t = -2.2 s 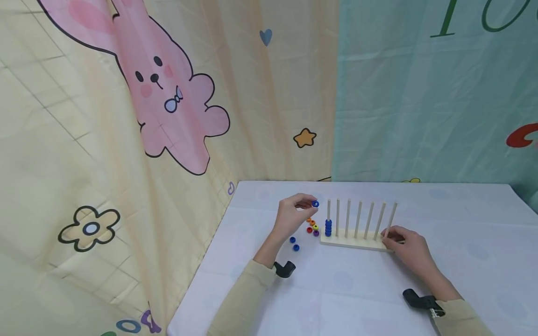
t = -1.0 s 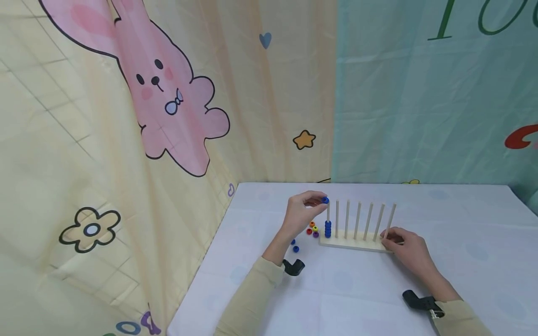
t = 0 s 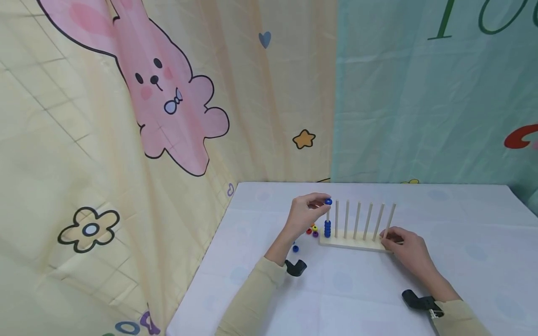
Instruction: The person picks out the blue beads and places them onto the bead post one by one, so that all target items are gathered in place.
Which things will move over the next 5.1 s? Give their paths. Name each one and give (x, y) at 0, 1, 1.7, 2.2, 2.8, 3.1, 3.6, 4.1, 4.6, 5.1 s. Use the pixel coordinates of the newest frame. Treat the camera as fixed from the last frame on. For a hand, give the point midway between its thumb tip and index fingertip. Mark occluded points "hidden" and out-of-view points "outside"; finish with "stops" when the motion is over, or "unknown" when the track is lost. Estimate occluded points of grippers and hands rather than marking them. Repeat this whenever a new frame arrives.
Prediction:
blue bead: (329, 202) (329, 204) (329, 208) (329, 211) (329, 214) (329, 216) stops
left hand: (330, 202) (329, 205) (329, 208) (329, 211) (329, 214) (329, 216) (328, 219) (328, 219) (322, 222) (305, 227)

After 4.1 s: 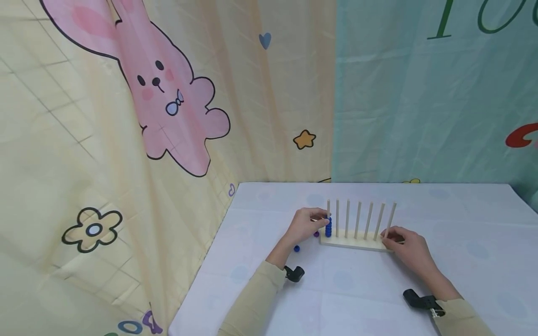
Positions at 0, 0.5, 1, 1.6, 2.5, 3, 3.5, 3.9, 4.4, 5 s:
blue bead: hidden hidden (294, 241) (294, 241) (293, 241) (293, 241) (293, 239) (289, 233) (289, 226) (293, 222)
left hand: (329, 219) (323, 221) (306, 227) (294, 238) (294, 243) (294, 243) (293, 241) (290, 234) (290, 228) (295, 222)

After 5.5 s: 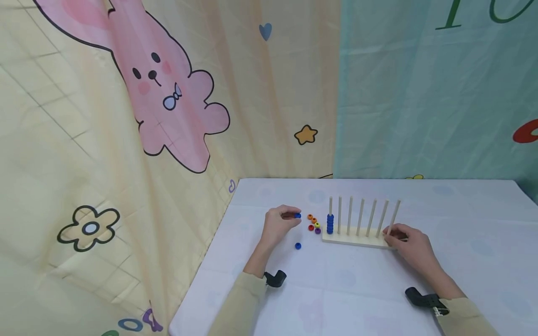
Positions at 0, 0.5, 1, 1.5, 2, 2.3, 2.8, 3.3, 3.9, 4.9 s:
blue bead: (298, 216) (301, 210) (306, 203) (311, 199) (317, 197) (322, 195) (328, 196) (330, 196) (331, 199) (330, 202)
left hand: (300, 216) (303, 209) (308, 203) (313, 199) (320, 196) (324, 195) (330, 195) (333, 197) (333, 200) (333, 202)

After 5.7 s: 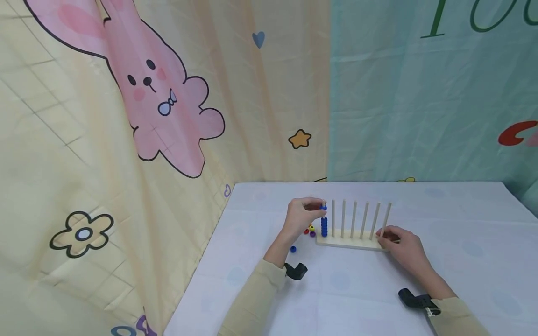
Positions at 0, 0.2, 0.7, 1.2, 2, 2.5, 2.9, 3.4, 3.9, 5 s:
left hand: (325, 208) (325, 209) (325, 212) (325, 215) (326, 218) (325, 218) (318, 220) (306, 232) (297, 243) (294, 252)

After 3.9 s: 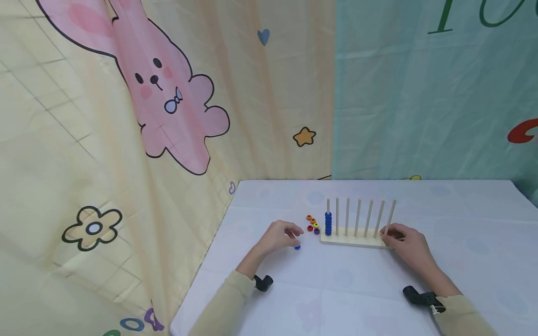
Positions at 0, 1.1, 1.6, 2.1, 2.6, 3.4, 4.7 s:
blue bead: (298, 247) (298, 245) (296, 242) (298, 240) (300, 233) (306, 219) (319, 202)
left hand: (300, 240) (298, 249) (297, 246) (299, 243) (301, 236) (307, 222) (321, 202)

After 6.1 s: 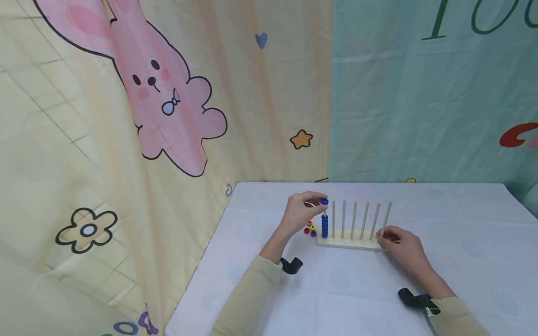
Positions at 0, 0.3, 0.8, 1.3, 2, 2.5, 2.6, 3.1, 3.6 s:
blue bead: (324, 202) (325, 203) (326, 204) (325, 206) (325, 210) (325, 215) stops
left hand: (326, 202) (327, 204) (326, 205) (325, 207) (325, 210) (325, 215) stops

